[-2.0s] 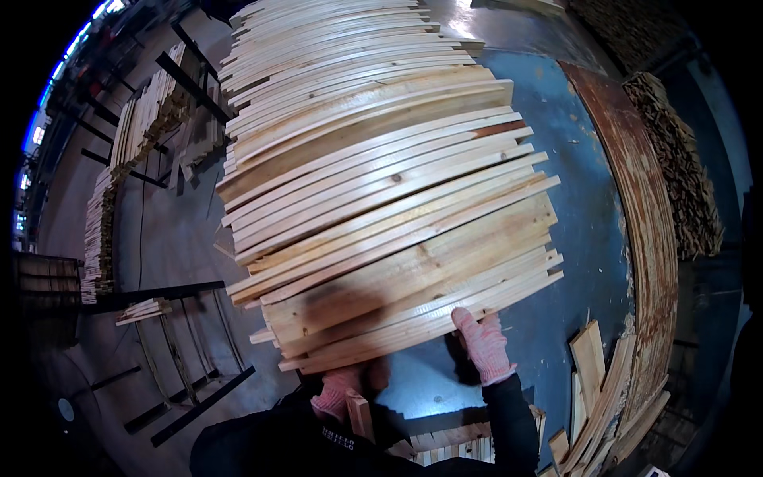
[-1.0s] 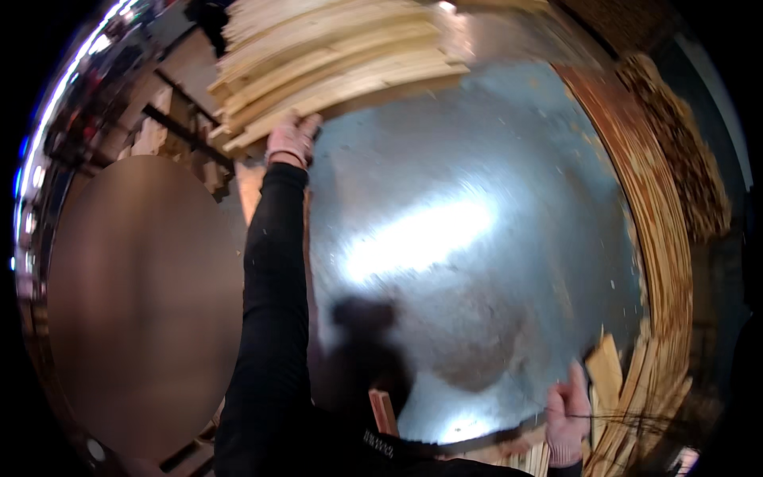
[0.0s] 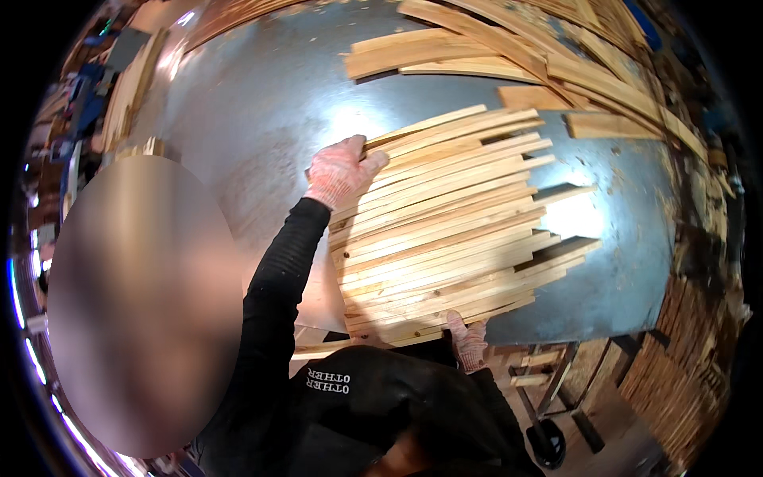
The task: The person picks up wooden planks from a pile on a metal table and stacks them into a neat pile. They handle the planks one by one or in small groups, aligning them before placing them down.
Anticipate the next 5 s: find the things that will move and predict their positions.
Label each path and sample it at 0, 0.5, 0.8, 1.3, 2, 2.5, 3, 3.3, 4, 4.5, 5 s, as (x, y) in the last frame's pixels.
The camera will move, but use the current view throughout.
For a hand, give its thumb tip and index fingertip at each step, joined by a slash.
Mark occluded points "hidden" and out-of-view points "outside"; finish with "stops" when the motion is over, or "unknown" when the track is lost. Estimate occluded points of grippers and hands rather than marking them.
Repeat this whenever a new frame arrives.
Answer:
bunch of uneven wooden planks: (435, 227) (283, 226) (255, 211) (266, 220) (243, 218) (254, 216) (213, 234) stops
reddish-ended wooden plank: (346, 347) (346, 347) (346, 347) (337, 311) (320, 233) (325, 241) (325, 213) stops
wide orange-toned plank: hidden hidden hidden hidden hidden hidden (148, 260) (168, 250) (144, 255) (146, 213) (181, 400)
short yellowish plank: hidden hidden hidden hidden hidden hidden hidden (160, 245) (178, 245) (149, 278) (198, 388)
left hand: (385, 157)/(361, 143) (210, 240)/(208, 245) (192, 239)/(195, 250) (188, 244)/(189, 255) (186, 244)/(186, 253) (198, 135)/(198, 140) (155, 181)/(161, 172) (184, 250)/(193, 241) (201, 259)/(202, 246) (169, 288)/(166, 276) (243, 389)/(234, 369)
right hand: (447, 313)/(466, 303) (336, 268)/(358, 242) (387, 263)/(404, 247) (332, 255)/(343, 242) (289, 163)/(302, 164) (295, 204)/(322, 188) (183, 242)/(194, 225) (190, 173)/(206, 168) (192, 282)/(201, 262) (235, 195)/(235, 170) (186, 310)/(187, 324)

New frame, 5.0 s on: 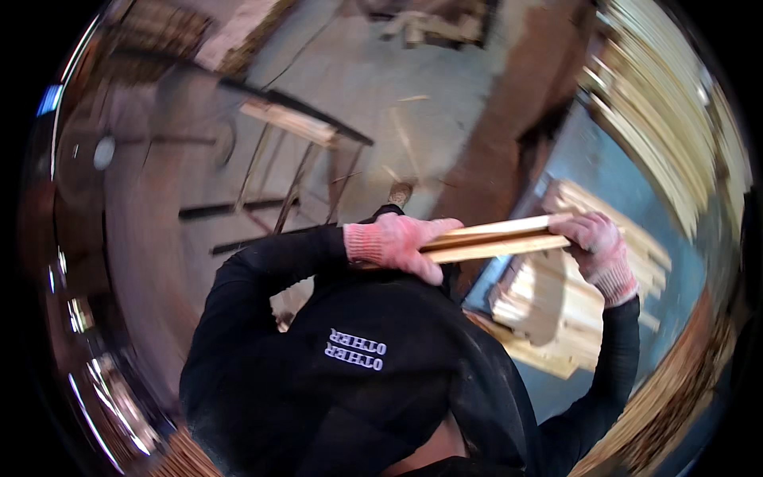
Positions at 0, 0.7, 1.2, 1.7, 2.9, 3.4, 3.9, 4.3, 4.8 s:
bunch of uneven wooden planks: (572, 286) (572, 286) (572, 286) (600, 284) (602, 276) stops
reddish-ended wooden plank: (525, 352) (525, 352) (525, 352) (539, 320) (570, 367) (541, 326) (664, 246) (668, 173) hidden
wide orange-toned plank: (489, 230) (292, 132) (303, 123) hidden hidden hidden hidden hidden hidden
short yellowish plank: (483, 250) (295, 142) (298, 136) stops
long pale plank: hidden hidden hidden (588, 344) (568, 396) (673, 266) (671, 146) hidden hidden
left hand: (436, 277)/(459, 225) (307, 146)/(312, 145) (371, 159)/(377, 153) (593, 166)/(590, 148) (538, 391)/(547, 386) (609, 235)/(638, 223) (652, 168)/(671, 142) (653, 125)/(668, 114) (617, 129)/(624, 107)
right hand: (570, 243)/(558, 226) (418, 182)/(430, 159) (503, 383)/(492, 374) (541, 319)/(539, 317) (544, 382)/(561, 393) (569, 353)/(568, 345) (653, 239)/(651, 231) (670, 158)/(664, 176) (650, 308)/(655, 318)

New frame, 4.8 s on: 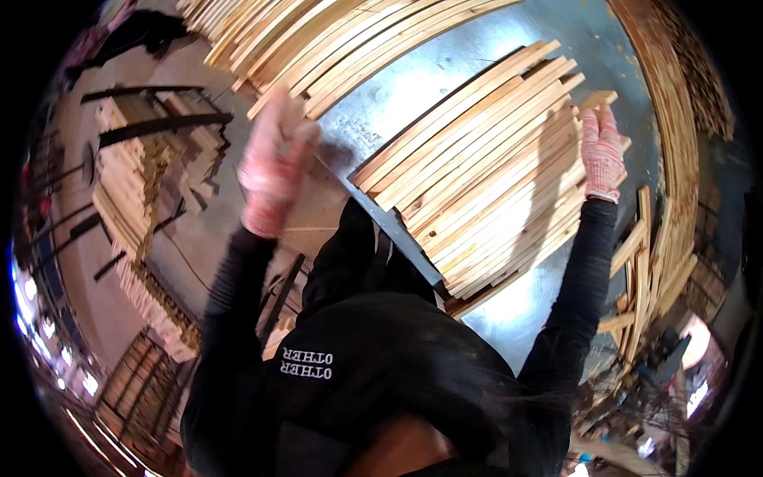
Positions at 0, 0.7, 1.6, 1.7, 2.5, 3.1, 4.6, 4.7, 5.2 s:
reddish-brown plank: hidden (453, 115) (457, 103) (461, 90) (441, 103) (441, 103) hidden hidden hidden
pale wooden plank: hidden hidden hidden hidden (457, 122) (418, 21) hidden hidden hidden
broad tan plank: hidden hidden hidden hidden hidden hidden (512, 251) (511, 252) (567, 272)
knotty yellow plank: hidden hidden hidden hidden hidden hidden (505, 267) (505, 267) (512, 233)
left hand: (310, 126)/(280, 89) (388, 190)/(359, 178) (394, 190)/(370, 154) (389, 174)/(369, 139) (391, 205)/(363, 183) (325, 100)/(300, 81) (470, 211)/(470, 175) (477, 265)/(487, 239) (458, 304)/(456, 287)
right hand: (585, 111)/(600, 101) (504, 67)/(528, 64) (561, 8)/(542, 9) (565, 3)/(548, 5) (545, 46)/(555, 43) (634, 53)/(622, 58) (530, 249)/(532, 240) (537, 248)/(532, 239) (560, 288)/(576, 283)

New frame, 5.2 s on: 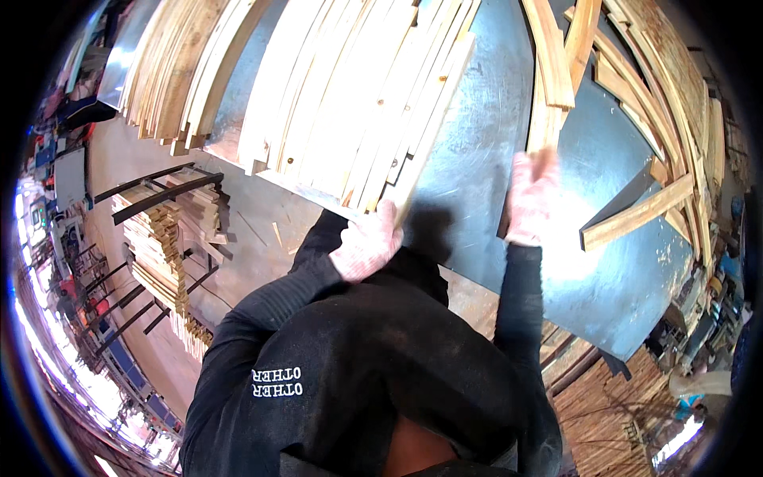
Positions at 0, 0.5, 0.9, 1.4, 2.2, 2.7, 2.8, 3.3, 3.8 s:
broad tan plank: (539, 143) (539, 153) (539, 153) (539, 153) (560, 127) (583, 92) stops
knotty yellow plank: (429, 131) (478, 85) (505, 62) hidden hidden hidden hidden hidden hidden
orange striped plank: (551, 48) (551, 48) (551, 48) (551, 48) (551, 48) (458, 8) (453, 5) (468, 12) (477, 37)
long orange-brown plank: hidden (581, 40) (581, 40) (581, 40) (585, 82) (580, 37) stops
long cream plank: hidden hidden hidden hidden hidden outside outside hidden (643, 22)
left hand: (399, 233)/(386, 214) (423, 151)/(451, 167) (460, 147)/(466, 149) (450, 119)/(453, 73) (493, 96)/(506, 64) (477, 62)/(463, 22) (465, 53)/(457, 18) (472, 40)/(471, 16) (488, 45)/(475, 13)
right hand: (519, 157)/(546, 145) (492, 126)/(481, 110) (485, 104)/(493, 80) outside (589, 100)/(603, 102) (593, 2)/outside (593, 5)/outside (647, 19)/(653, 13) (680, 159)/(672, 123)

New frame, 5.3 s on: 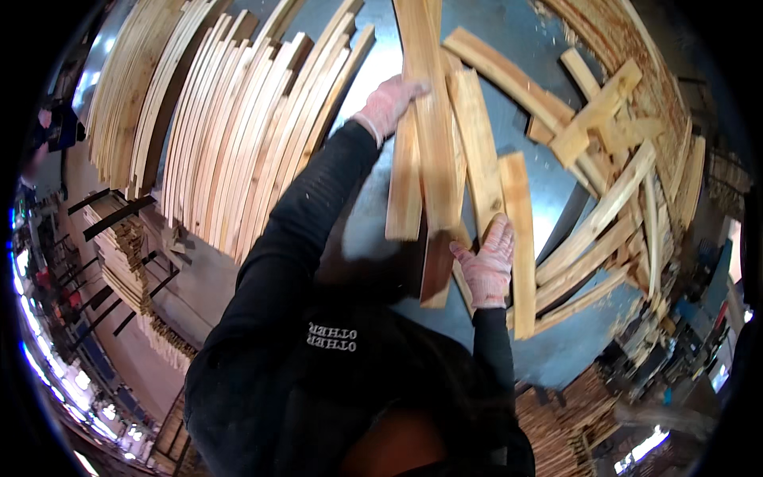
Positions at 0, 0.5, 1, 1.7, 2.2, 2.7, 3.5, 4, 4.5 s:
orange striped plank: (408, 143) (399, 171) (357, 200) (358, 200) (402, 186) outside hidden hidden hidden
tan wooden plank: (435, 119) (426, 160) (456, 209) (458, 180) hidden hidden hidden hidden hidden
short knotty plank: hidden hidden hidden (342, 140) (342, 140) (349, 120) (384, 106) hidden hidden
left hand: (425, 87)/(425, 84) (400, 117)/(432, 119) (349, 252)/(383, 254) (329, 245)/(372, 256) (371, 293)/(360, 257) outside (209, 35)/outside (137, 122)/(137, 112) (113, 159)/(105, 156)
right hand: (458, 243)/(501, 217) (399, 254)/(434, 208) (455, 281)/(426, 258) (432, 266)/(464, 243) (388, 218)/(405, 193) (317, 172)/(351, 143) (368, 167)/(409, 130) (321, 129)/(371, 106) (304, 159)/(329, 136)

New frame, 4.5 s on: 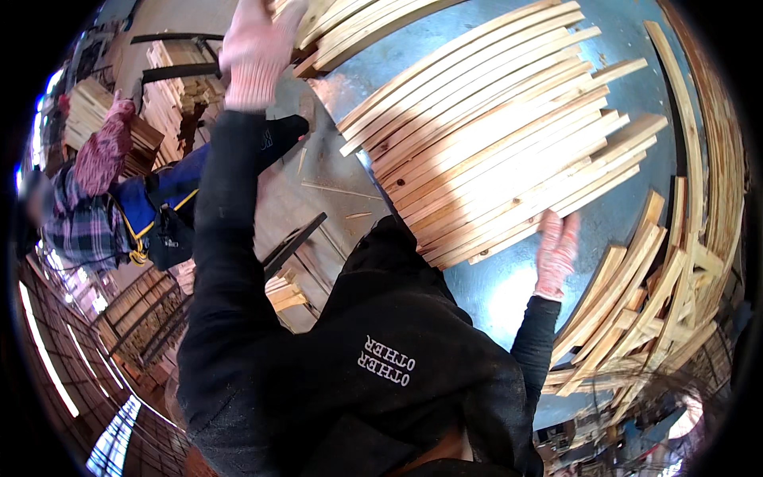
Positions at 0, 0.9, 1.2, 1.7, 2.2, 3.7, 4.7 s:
pair of reddish planks: (459, 60) (459, 60) (455, 70) (463, 44) stops
left hand: (302, 2)/outside (353, 158)/(329, 157) (375, 133)/(355, 137) (372, 229)/(376, 178) outside (560, 252)/(551, 249) (594, 287)/(603, 273)
right hand: (552, 212)/(568, 199) (602, 67)/(634, 48) (547, 19)/(568, 2) (604, 24)/(593, 36) (650, 168)/(682, 150) (666, 78)/(689, 87) (636, 284)/(634, 258)

